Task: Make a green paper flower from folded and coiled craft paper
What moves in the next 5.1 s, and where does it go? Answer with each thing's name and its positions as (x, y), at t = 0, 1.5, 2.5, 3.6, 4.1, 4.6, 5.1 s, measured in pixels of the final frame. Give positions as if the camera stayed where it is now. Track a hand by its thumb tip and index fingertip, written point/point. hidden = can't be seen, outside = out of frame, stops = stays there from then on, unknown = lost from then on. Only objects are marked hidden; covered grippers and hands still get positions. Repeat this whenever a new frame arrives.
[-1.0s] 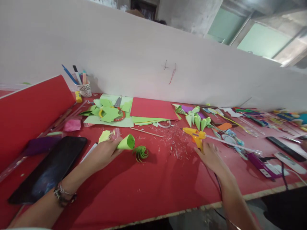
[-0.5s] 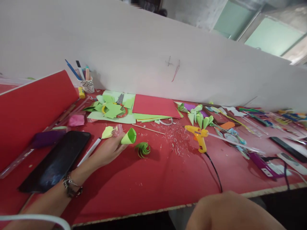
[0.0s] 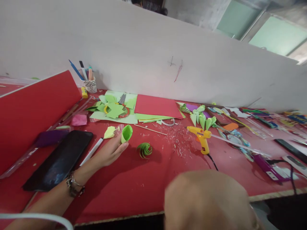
light green paper cone: (127, 134) (128, 134) (130, 133) (102, 119) (132, 136) stops
left hand: (127, 142)/(125, 147) (129, 141)/(125, 146) (141, 150)/(138, 140) (117, 128)/(115, 127) (143, 152)/(140, 142) (141, 149)/(139, 142) (143, 149)/(139, 142)
right hand: outside (144, 156)/(140, 149) (147, 143)/(143, 146) (151, 142)/(146, 145) (147, 146)/(143, 150) (147, 146)/(144, 141) (143, 156)/(141, 143)

